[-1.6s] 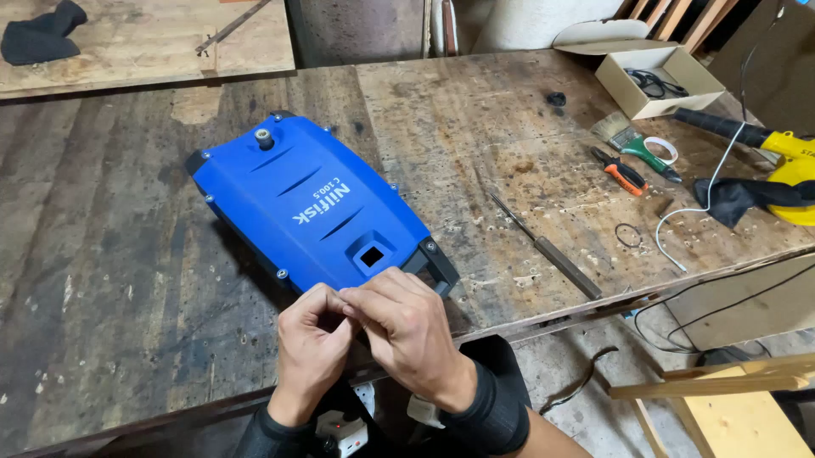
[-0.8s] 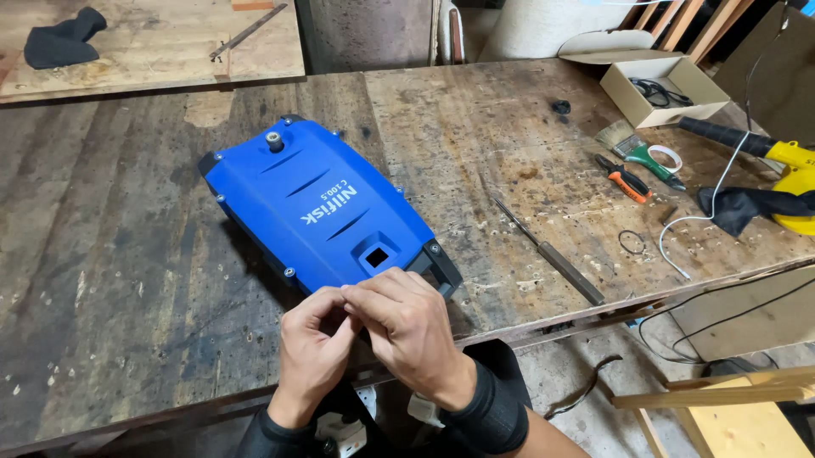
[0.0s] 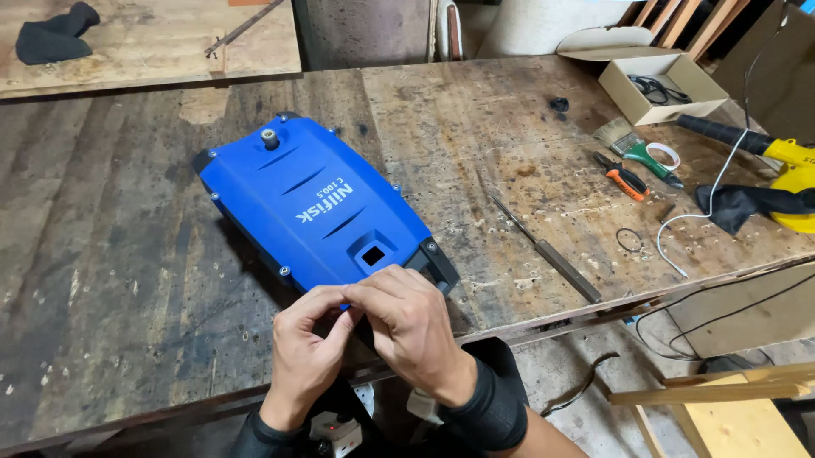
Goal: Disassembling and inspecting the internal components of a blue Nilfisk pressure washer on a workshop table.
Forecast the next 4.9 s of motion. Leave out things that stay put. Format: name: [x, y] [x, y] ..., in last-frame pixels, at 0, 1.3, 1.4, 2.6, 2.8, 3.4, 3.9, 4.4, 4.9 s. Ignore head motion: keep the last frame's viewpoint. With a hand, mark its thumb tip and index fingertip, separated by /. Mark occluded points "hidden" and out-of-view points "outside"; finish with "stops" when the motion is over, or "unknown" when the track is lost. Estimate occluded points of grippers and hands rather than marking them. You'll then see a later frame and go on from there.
metal hex key: hidden [342, 300] [342, 304] [338, 298] [336, 293] [328, 281] [341, 298] [341, 305] [392, 315]
left hand: [352, 306]/[355, 296] [346, 315]/[340, 312] [348, 310]/[341, 310] [344, 307]/[342, 305] [349, 303]/[337, 305] [343, 303]/[332, 310] [339, 311]/[343, 305] [350, 302]/[338, 310] [338, 306]/[337, 295]
right hand: [370, 307]/[348, 287] [345, 301]/[340, 269] [347, 303]/[341, 279] [334, 307]/[331, 276] [346, 305]/[333, 289] [338, 295]/[341, 268] [338, 303]/[339, 287] [344, 303]/[342, 297] [369, 303]/[371, 290]

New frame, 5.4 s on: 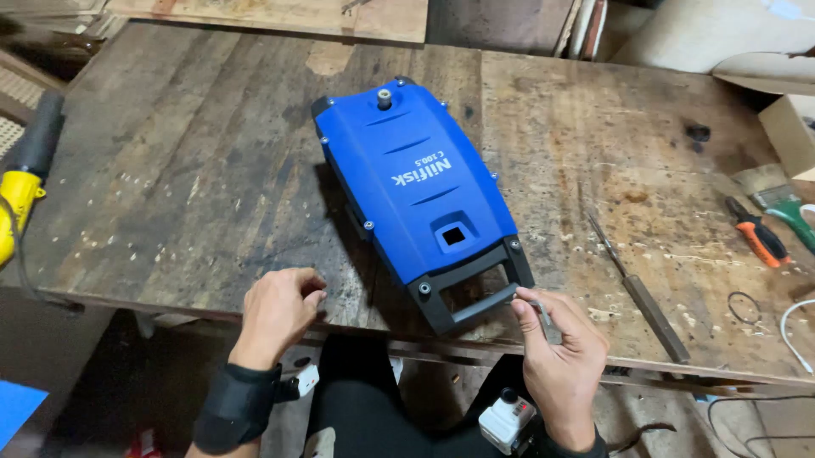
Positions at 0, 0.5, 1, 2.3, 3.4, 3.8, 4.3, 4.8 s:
blue Nilfisk pressure washer: [414, 191] [414, 191] [414, 191] [426, 221] [431, 230] stops
metal hex key: [540, 312] [534, 319] [503, 287] [500, 319] [484, 331] [495, 331] [495, 324] [491, 320]
left hand: [322, 291]/[321, 282] [310, 304]/[302, 301] [376, 306]/[349, 267] [450, 338]/[447, 306] [479, 323]/[479, 312] [486, 324]/[484, 316] [477, 318]/[488, 319] [486, 322]/[489, 315]
right hand: [519, 302]/[524, 290] [513, 306]/[520, 297] [491, 309]/[488, 294] [509, 313]/[510, 296] [485, 331]/[481, 313] [496, 330]/[499, 301] [502, 323]/[509, 316] [505, 317]/[494, 303]

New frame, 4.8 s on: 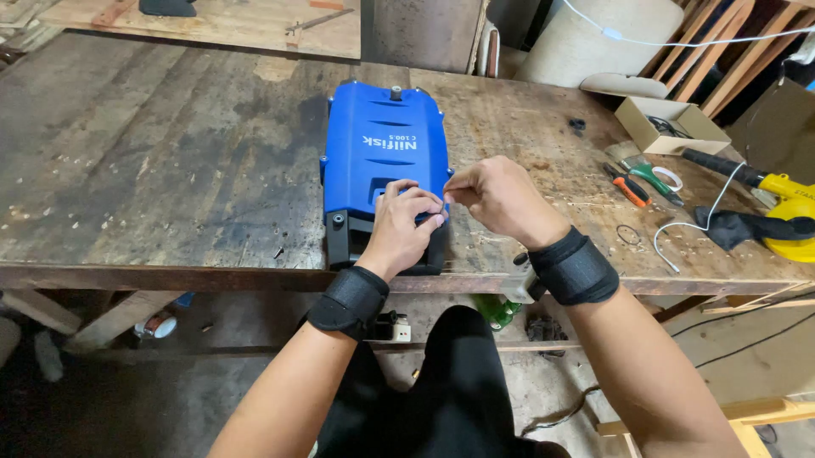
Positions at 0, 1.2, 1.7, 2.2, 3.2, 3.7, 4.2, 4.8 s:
right hand: [455, 198]/[446, 190] [451, 202]/[446, 178] [446, 193]/[445, 185] [453, 200]/[441, 192] [437, 196]/[458, 206] [467, 200]/[454, 191] [460, 198]/[450, 192] [468, 193]/[452, 188]

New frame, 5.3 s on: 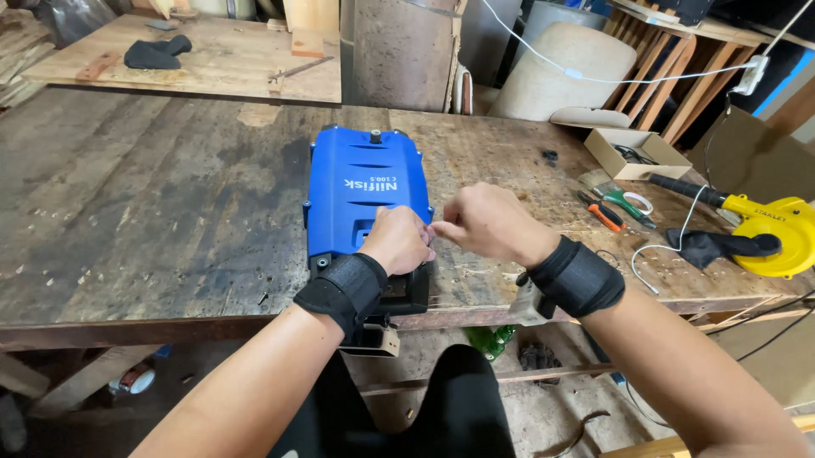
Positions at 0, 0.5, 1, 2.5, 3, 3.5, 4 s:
right hand: [438, 231]/[450, 229] [435, 232]/[443, 231] [434, 234]/[431, 230] [438, 230]/[464, 232] [436, 229]/[434, 224] [426, 229]/[447, 231] [430, 226]/[440, 225]

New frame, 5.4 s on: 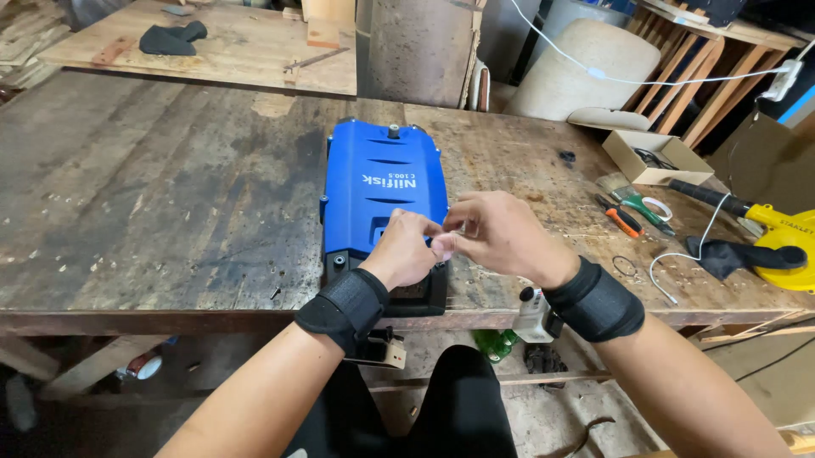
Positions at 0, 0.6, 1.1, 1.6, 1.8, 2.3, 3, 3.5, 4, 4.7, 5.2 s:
right hand: [437, 245]/[446, 237] [471, 231]/[444, 231] [454, 232]/[439, 221] [448, 235]/[453, 236] [441, 234]/[454, 238] [462, 240]/[448, 229] [457, 235]/[445, 227] [452, 238]/[446, 230] [449, 233]/[465, 228] [444, 228]/[457, 224] [454, 240]/[438, 230]

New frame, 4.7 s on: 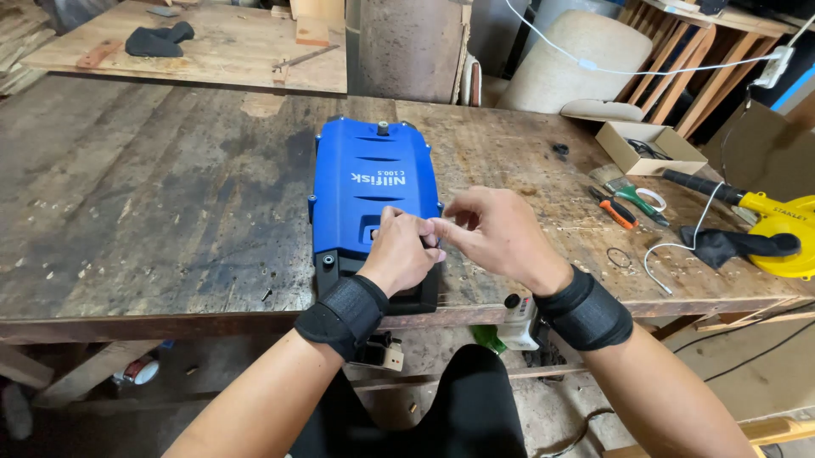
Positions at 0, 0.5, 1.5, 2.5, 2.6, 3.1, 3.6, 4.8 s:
metal hex key: [432, 225] [433, 236] [435, 227] [529, 282] [537, 286] [528, 288] [517, 293] [517, 272]
left hand: [444, 258]/[429, 255] [442, 256]/[432, 251] [443, 258]/[431, 254] [431, 238]/[419, 228] [407, 225]/[396, 220] [252, 275]/[258, 271] [240, 298]/[246, 293] [424, 274]/[384, 221]
right hand: [435, 225]/[448, 221] [446, 238]/[429, 228] [446, 236]/[444, 225] [550, 281]/[549, 277] [559, 286]/[558, 280] [546, 288]/[545, 282] [532, 293]/[532, 288] [534, 270]/[536, 267]

